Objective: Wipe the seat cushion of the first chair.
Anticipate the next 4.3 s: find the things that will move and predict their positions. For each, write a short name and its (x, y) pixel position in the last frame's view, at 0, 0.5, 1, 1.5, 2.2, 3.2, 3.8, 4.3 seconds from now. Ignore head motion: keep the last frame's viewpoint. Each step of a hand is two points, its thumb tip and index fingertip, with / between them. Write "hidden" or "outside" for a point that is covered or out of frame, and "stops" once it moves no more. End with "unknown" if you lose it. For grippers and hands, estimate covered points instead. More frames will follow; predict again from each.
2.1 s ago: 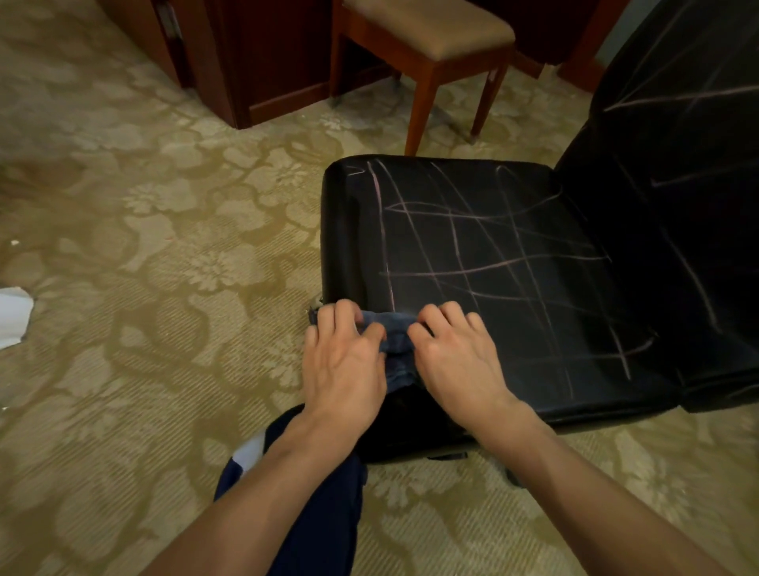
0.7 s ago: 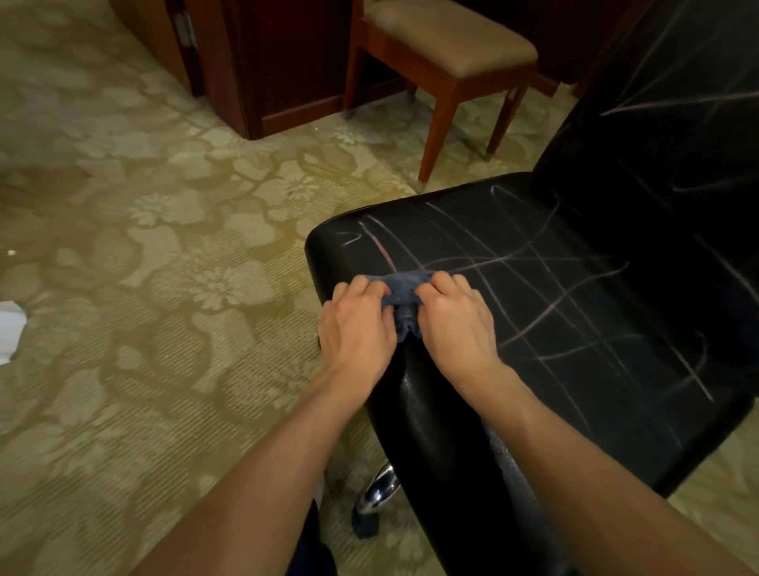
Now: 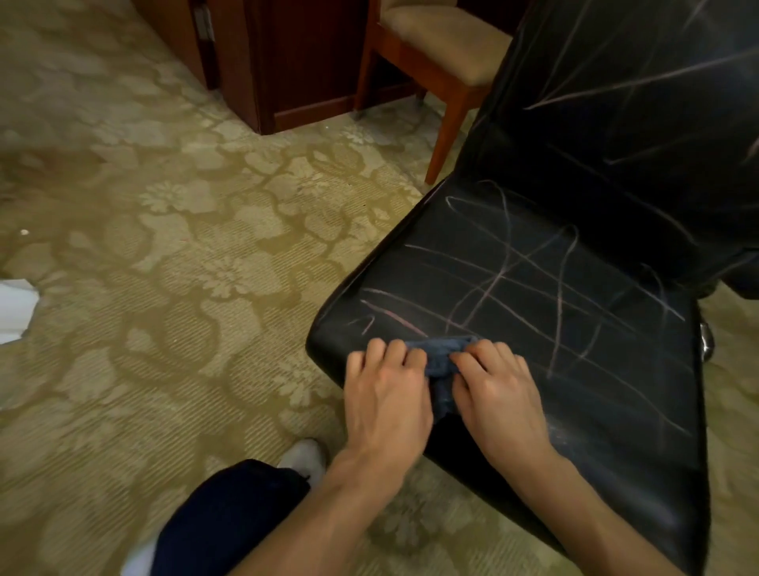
blue cleaning cloth: (441, 369) (370, 339) (399, 414) (409, 354) (417, 454) (414, 317) (412, 316) (399, 246)
black leather swivel chair: (557, 285) (554, 290) (550, 270) (553, 276) (559, 292) (542, 259) (550, 260) (538, 245)
left hand: (424, 379)/(421, 368) (348, 341)/(346, 325) (382, 436)/(382, 411) (387, 353)/(386, 338) (405, 462)/(404, 442) (402, 314)/(402, 308) (395, 306)/(396, 297) (387, 235)/(387, 226)
right hand: (464, 373)/(458, 370) (395, 350)/(395, 349) (417, 438)/(424, 410) (431, 367)/(433, 360) (441, 465)/(444, 451) (431, 331)/(430, 329) (430, 331)/(433, 325) (415, 261)/(419, 254)

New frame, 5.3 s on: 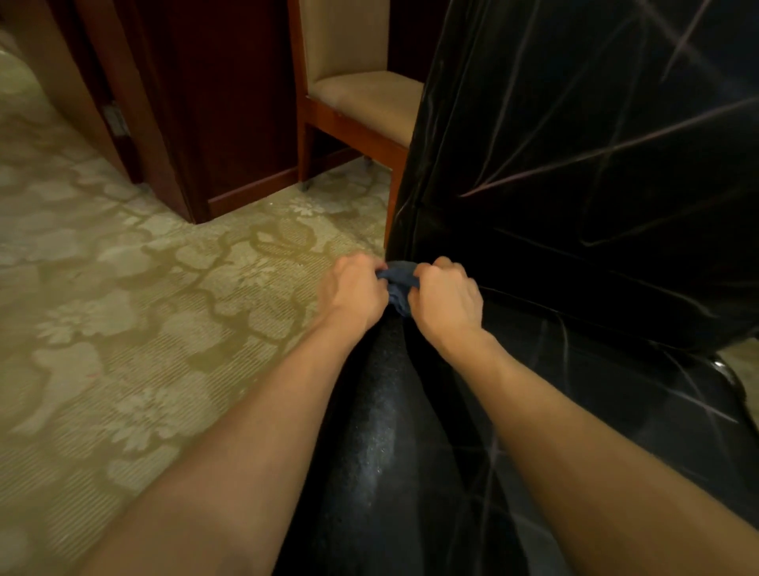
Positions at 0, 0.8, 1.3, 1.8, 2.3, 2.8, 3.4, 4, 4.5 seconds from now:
blue cleaning cloth: (400, 285) (419, 296) (443, 291) (405, 375) (365, 559) outside (441, 541) outside (487, 561)
black leather swivel chair: (557, 356) (565, 359) (566, 365) (573, 405) (615, 456) (623, 478) (618, 439) (636, 465) (629, 454)
left hand: (377, 274)/(385, 264) (407, 277)/(412, 270) (430, 275)/(436, 265) (385, 374)/(390, 365) (330, 575)/(357, 545) outside (413, 532)/(429, 507) outside (474, 539)/(490, 513)
right hand: (418, 279)/(420, 269) (441, 305)/(443, 293) (465, 290)/(463, 267) (426, 377)/(430, 356) outside outside (460, 551)/(478, 535) outside outside/(527, 563)

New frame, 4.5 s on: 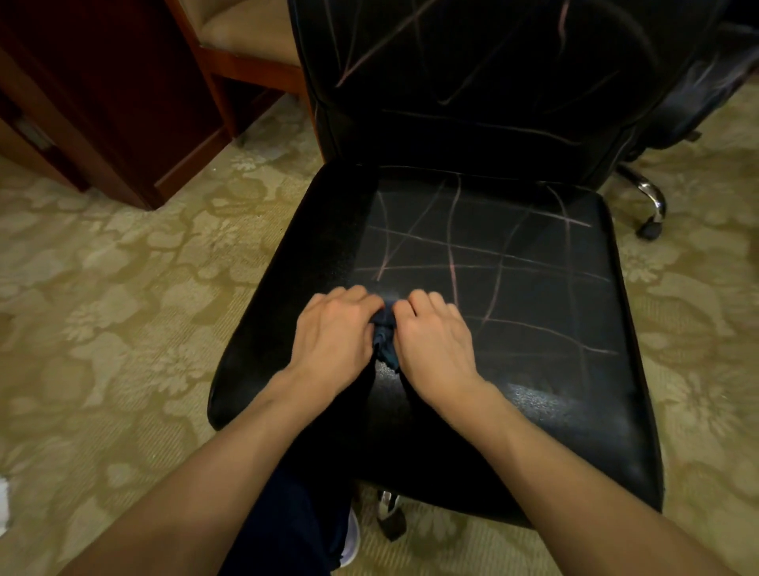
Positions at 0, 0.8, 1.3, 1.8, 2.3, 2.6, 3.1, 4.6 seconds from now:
blue cleaning cloth: (384, 335) (474, 329) (584, 372) (590, 455) (604, 382) (578, 425) (595, 365) (550, 318)
black leather swivel chair: (457, 243) (448, 247) (452, 241) (475, 245) (482, 246) (504, 260) (510, 263) (488, 261)
left hand: (370, 324)/(380, 308) (458, 315)/(472, 303) (565, 363)/(576, 355) (564, 452)/(575, 442) (590, 366)/(596, 358) (566, 413)/(576, 402) (583, 348)/(593, 339) (542, 309)/(550, 297)
right hand: (407, 343)/(408, 328) (493, 342)/(495, 333) (598, 376)/(604, 371) (611, 462)/(600, 451) (622, 386)/(620, 377) (588, 439)/(596, 434) (614, 370)/(613, 362) (572, 327)/(578, 318)

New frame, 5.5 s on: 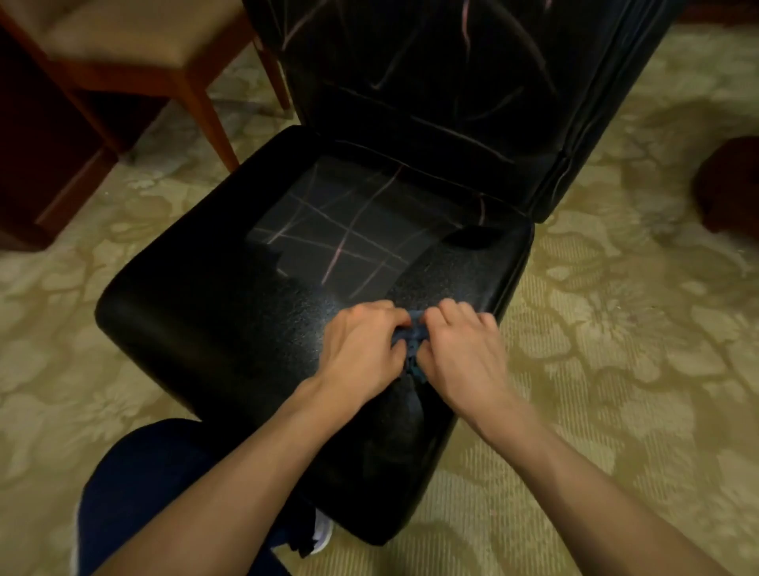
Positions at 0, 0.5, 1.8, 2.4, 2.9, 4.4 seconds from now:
blue cleaning cloth: (414, 341) (402, 334) (374, 331) (419, 331) (395, 321) (301, 292)
black leather swivel chair: (374, 232) (358, 230) (338, 219) (338, 224) (320, 222) (322, 210)
left hand: (404, 335)/(411, 323) (391, 322)/(396, 309) (359, 325)/(370, 314) (401, 325)/(413, 314) (388, 322)/(388, 294) (285, 304)/(284, 288)
right hand: (429, 349)/(434, 337) (420, 343)/(426, 331) (397, 346)/(398, 338) (439, 340)/(439, 330) (417, 332)/(416, 319) (322, 292)/(323, 283)

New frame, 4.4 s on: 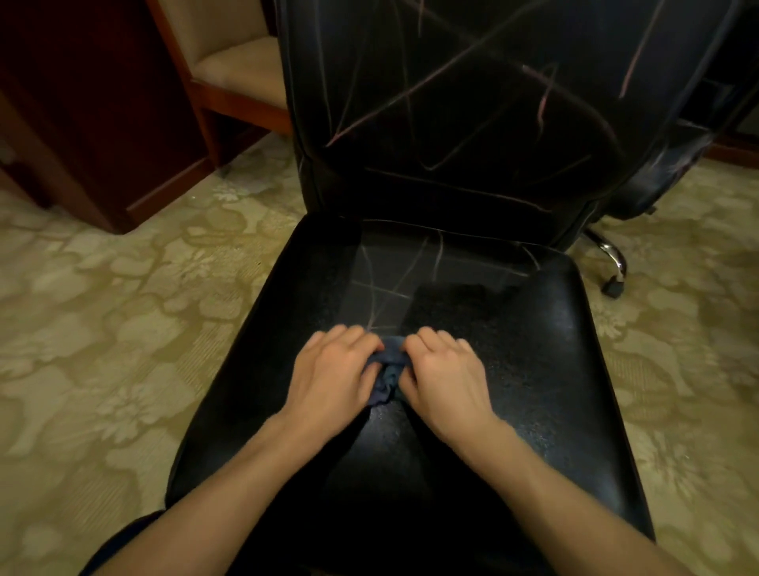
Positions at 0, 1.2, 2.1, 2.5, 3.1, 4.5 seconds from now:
blue cleaning cloth: (389, 367) (359, 300) (394, 381) (487, 431) (457, 441) (537, 494)
black leather swivel chair: (433, 291) (430, 290) (435, 298) (453, 309) (465, 315) (504, 371)
left hand: (369, 375)/(374, 359) (347, 288)/(351, 279) (380, 373)/(385, 355) (479, 419)/(482, 403) (444, 434)/(448, 420) (517, 501)/(523, 486)
right hand: (411, 373)/(414, 365) (369, 293)/(376, 282) (404, 387)/(406, 366) (503, 450)/(509, 425) (472, 477)/(480, 453) (552, 506)/(557, 492)

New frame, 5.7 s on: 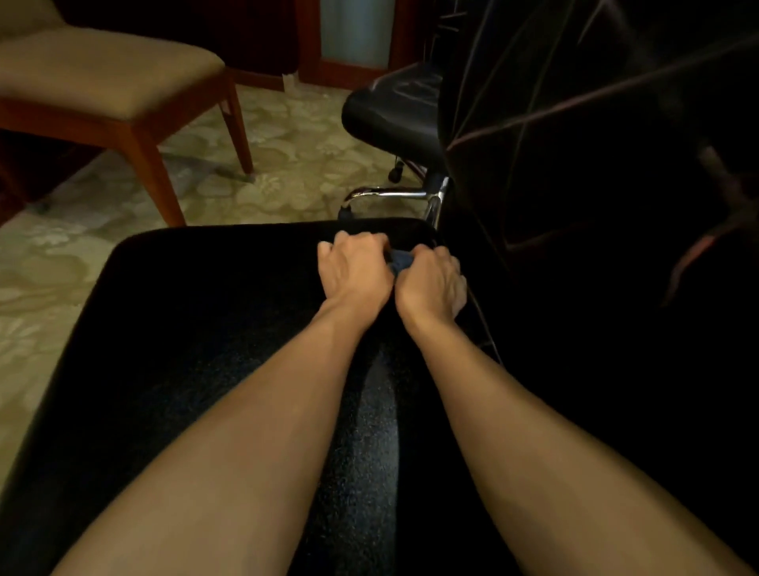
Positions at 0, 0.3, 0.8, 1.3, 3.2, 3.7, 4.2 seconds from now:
blue cleaning cloth: (400, 262) (406, 287) (461, 429) outside (511, 418) (508, 449) (482, 355)
black leather swivel chair: (415, 380) (411, 396) (415, 416) (426, 451) (424, 432) (419, 439) (403, 413)
left hand: (386, 254)/(384, 246) (388, 277)/(386, 272) (444, 420)/(438, 409) outside (503, 420)/(506, 404) (479, 467)/(489, 450) (465, 354)/(469, 343)
right hand: (419, 259)/(418, 252) (428, 287)/(423, 271) (490, 437)/(478, 414) outside (533, 426)/(520, 398) unknown

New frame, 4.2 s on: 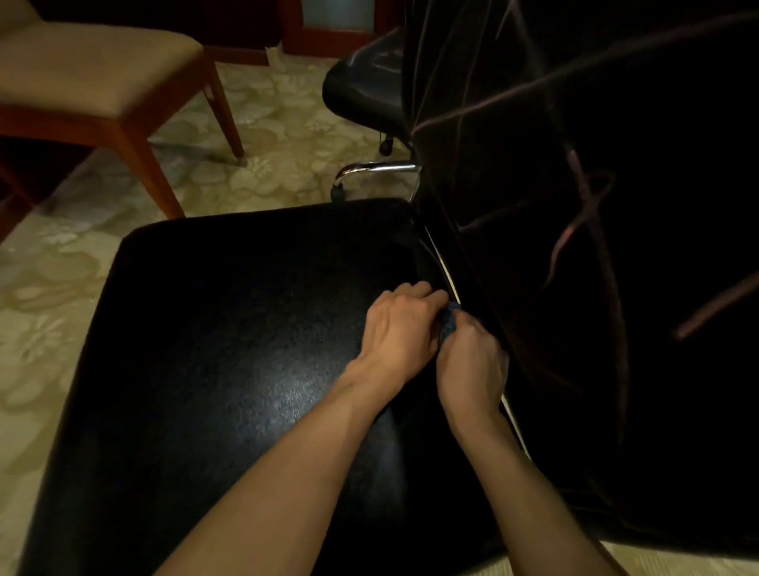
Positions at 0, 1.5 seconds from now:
blue cleaning cloth: (447, 321) (200, 209)
black leather swivel chair: (379, 374) (331, 255)
left hand: (432, 320)/(435, 311) (185, 210)/(183, 201)
right hand: (457, 327)/(454, 316) (218, 211)/(212, 204)

